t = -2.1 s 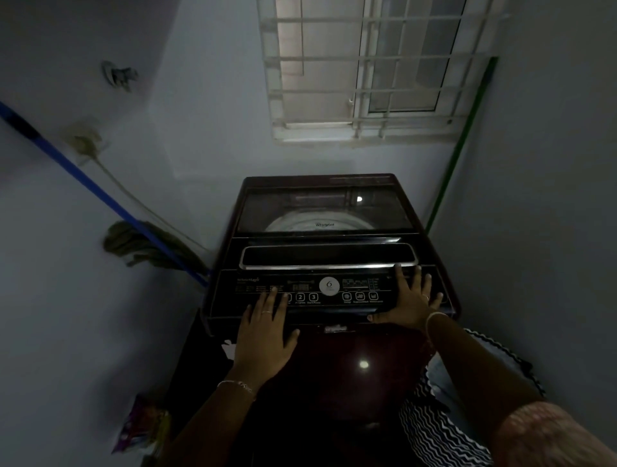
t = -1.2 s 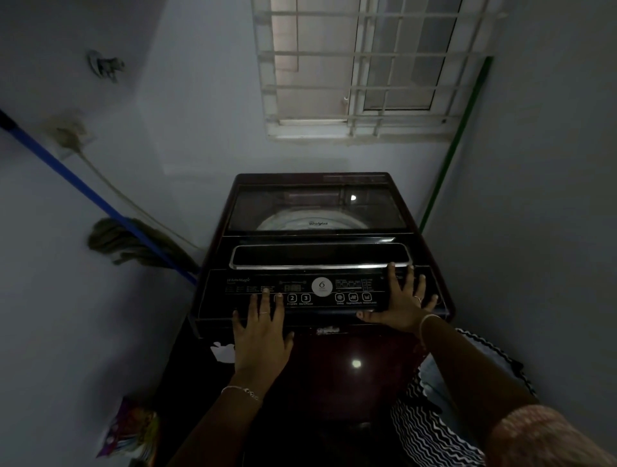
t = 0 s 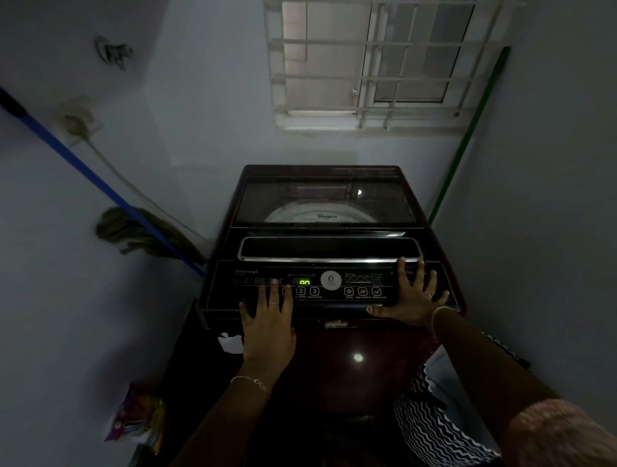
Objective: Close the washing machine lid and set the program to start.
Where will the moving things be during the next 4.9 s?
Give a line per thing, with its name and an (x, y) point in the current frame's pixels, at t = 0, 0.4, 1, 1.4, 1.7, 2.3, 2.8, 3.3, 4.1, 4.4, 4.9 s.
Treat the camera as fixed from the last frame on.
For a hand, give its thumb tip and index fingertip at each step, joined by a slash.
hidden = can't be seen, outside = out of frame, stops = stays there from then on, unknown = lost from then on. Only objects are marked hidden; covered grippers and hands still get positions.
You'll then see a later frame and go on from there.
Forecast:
left hand: (294, 324)/(286, 281) (296, 328)/(288, 281) (296, 328)/(298, 280) stops

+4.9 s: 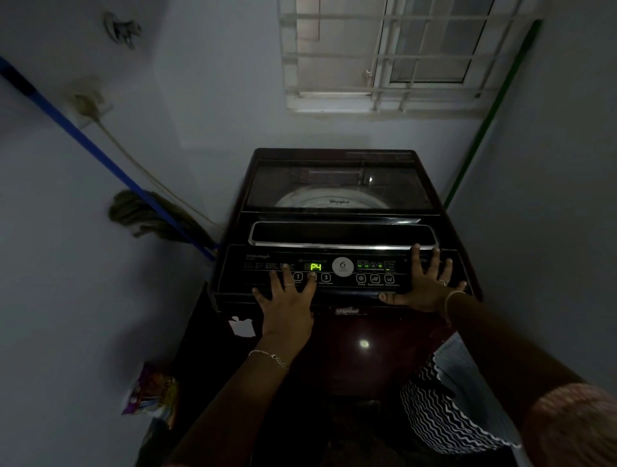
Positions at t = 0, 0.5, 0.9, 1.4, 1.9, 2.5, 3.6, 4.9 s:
left hand: (311, 307)/(311, 268) (308, 316)/(309, 270) (311, 322)/(311, 269) (314, 318)/(321, 266) (329, 322)/(326, 267) (328, 315)/(326, 269) stops

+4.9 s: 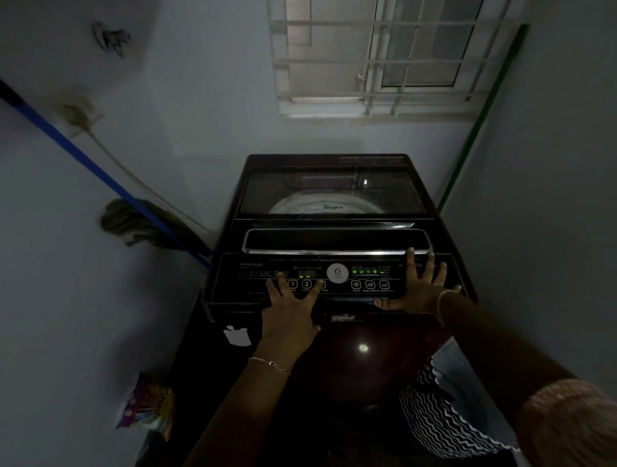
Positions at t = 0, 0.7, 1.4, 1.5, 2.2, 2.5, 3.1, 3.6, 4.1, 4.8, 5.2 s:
left hand: (321, 322)/(320, 274) (348, 322)/(337, 275) (363, 319)/(348, 273) (363, 320)/(348, 275) (364, 324)/(349, 275) (364, 324)/(349, 275) (363, 321)/(349, 274) (374, 319)/(360, 273) stops

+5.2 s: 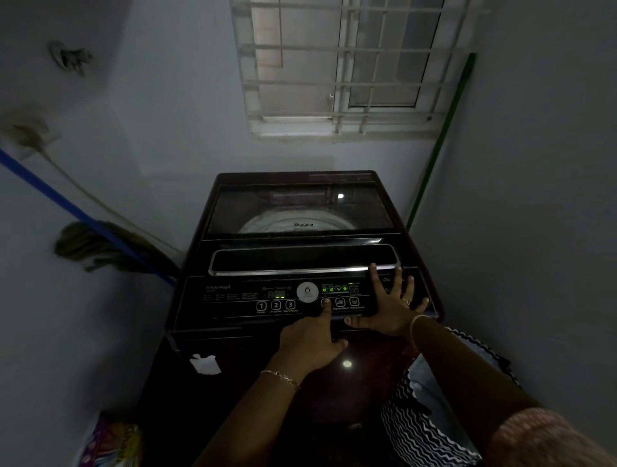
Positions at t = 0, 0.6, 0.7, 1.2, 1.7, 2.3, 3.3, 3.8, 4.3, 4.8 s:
left hand: (348, 336)/(330, 290) (348, 333)/(330, 290) (348, 330)/(331, 288) (346, 326)/(357, 286) (341, 321)/(357, 286) (343, 318)/(357, 286) (342, 326)/(357, 289) (344, 325)/(357, 289) (345, 330)/(358, 290) (330, 312)/(330, 273)

